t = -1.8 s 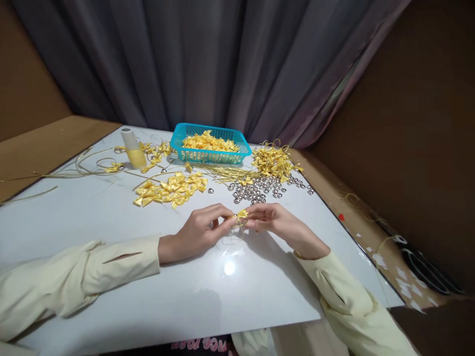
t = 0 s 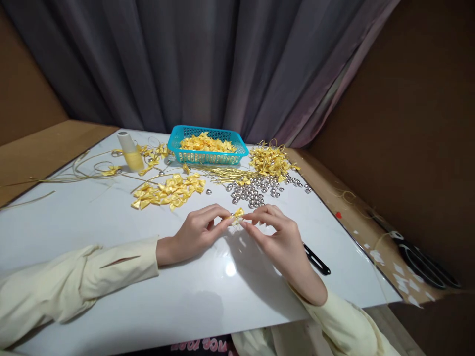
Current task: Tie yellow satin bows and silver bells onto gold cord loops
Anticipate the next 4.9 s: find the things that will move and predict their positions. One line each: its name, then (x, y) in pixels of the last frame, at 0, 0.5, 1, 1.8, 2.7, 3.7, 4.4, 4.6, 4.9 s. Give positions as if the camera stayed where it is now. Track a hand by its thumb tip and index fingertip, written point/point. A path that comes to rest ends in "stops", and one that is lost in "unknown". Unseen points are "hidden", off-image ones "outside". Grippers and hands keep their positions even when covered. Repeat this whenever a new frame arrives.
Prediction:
yellow satin bow with silver bell and gold cord loop: (237, 215) (238, 214) (237, 214) (236, 213) (239, 219) stops
sewing needle with thin yellow thread: hidden hidden (251, 242) (254, 257) hidden (237, 235) hidden hidden hidden
left hand: (231, 219)/(231, 223) (231, 220)/(232, 225) (231, 219)/(231, 222) (229, 218)/(229, 222) (232, 224)/(234, 228) stops
right hand: (244, 221)/(240, 221) (238, 220)/(239, 222) (251, 248)/(259, 251) (261, 260)/(264, 268) (247, 232)/(243, 223) (243, 236)/(238, 249) (246, 236)/(240, 245) (245, 236)/(239, 237) (245, 239)/(247, 234)

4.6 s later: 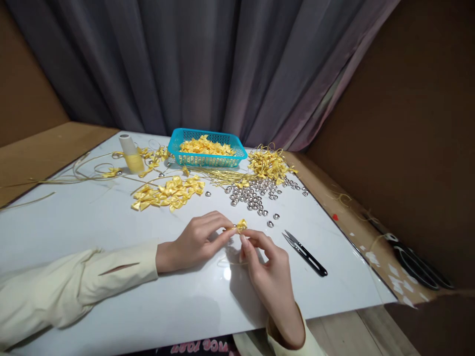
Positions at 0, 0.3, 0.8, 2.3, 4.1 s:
yellow satin bow with silver bell and gold cord loop: (241, 225) (240, 223) (241, 226) (240, 223) (230, 207)
left hand: (233, 231)/(236, 235) (233, 227)/(234, 232) (234, 232)/(235, 236) (233, 228)/(235, 232) (229, 208)/(228, 214)

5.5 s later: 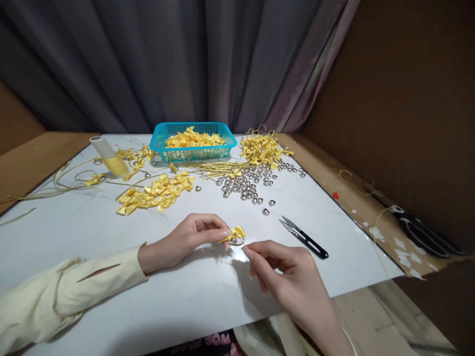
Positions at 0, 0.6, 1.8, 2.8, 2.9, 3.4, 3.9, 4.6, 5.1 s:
yellow satin bow with silver bell and gold cord loop: (236, 235) (237, 237) (224, 208) (233, 225) stops
sewing needle with thin yellow thread: (240, 246) (239, 247) (195, 295) (237, 234) stops
left hand: (230, 233)/(229, 239) (230, 236)/(230, 241) (221, 208)/(220, 211) (227, 224)/(227, 230) (227, 224)/(228, 230) (227, 225)/(228, 231) (227, 225)/(227, 230) stops
right hand: (247, 249)/(240, 265) (245, 251)/(237, 264) outside (246, 238)/(237, 250) (246, 238)/(237, 248) (244, 238)/(234, 249) (243, 237)/(235, 246) (241, 236)/(235, 248) (240, 234)/(237, 251)

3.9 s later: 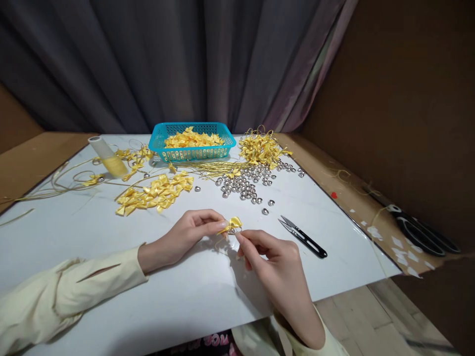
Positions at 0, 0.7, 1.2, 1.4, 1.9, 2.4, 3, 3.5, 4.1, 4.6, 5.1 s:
right hand: (242, 237)/(234, 246) (241, 236)/(234, 248) (239, 234)/(237, 251) (239, 234)/(236, 250) (240, 233)/(234, 242) (241, 232)/(234, 239) (244, 231)/(235, 239) (243, 230)/(234, 236) (251, 232)/(237, 242) (255, 232)/(246, 250) (259, 238)/(260, 250)

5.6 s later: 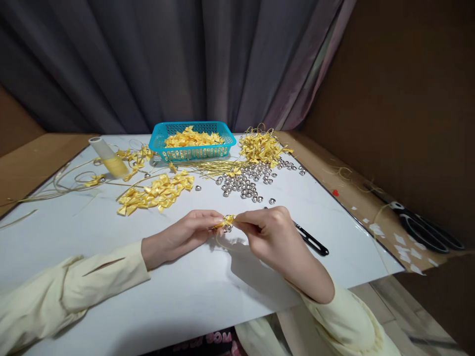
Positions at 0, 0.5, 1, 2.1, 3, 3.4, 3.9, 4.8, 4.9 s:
yellow satin bow with silver bell and gold cord loop: (227, 222) (226, 222) (225, 223) (230, 222) (232, 229) (233, 233) stops
left hand: (225, 222)/(222, 227) (225, 221)/(223, 226) (225, 223)/(222, 228) (226, 220)/(225, 226) (228, 229)/(225, 235) (230, 232)/(227, 238) stops
right hand: (245, 223)/(236, 240) (244, 230)/(237, 243) (248, 239)/(239, 245) (244, 236)/(237, 246) (238, 236)/(231, 248) (242, 239)/(241, 258) (239, 237)/(234, 250) (240, 241)/(240, 250) (242, 246)/(244, 256)

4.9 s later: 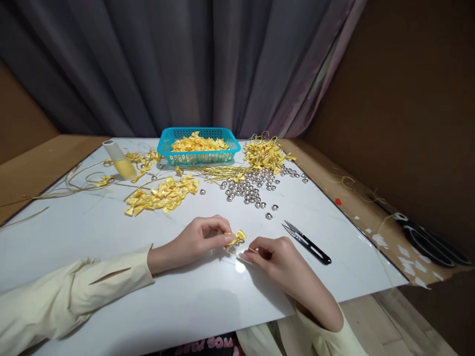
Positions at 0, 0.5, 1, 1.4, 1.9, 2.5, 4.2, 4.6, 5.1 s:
yellow satin bow with silver bell and gold cord loop: (237, 238) (235, 225) (236, 229) (238, 236) (238, 237) (233, 241) (237, 241) (238, 241) (242, 252)
sewing needle with thin yellow thread: hidden (260, 251) hidden hidden hidden hidden hidden (357, 227) (252, 241)
left hand: (234, 237)/(229, 244) (231, 227)/(229, 233) (231, 230)/(231, 237) (233, 237)/(233, 243) (233, 239)/(232, 244) (231, 243)/(235, 249) (233, 240)/(231, 248) (235, 241)/(231, 247) (239, 252)/(237, 256)
right hand: (245, 250)/(247, 261) (260, 259)/(260, 265) (268, 238)/(264, 241) (245, 240)/(244, 258) (248, 243)/(248, 259) (237, 238)/(245, 252) unknown

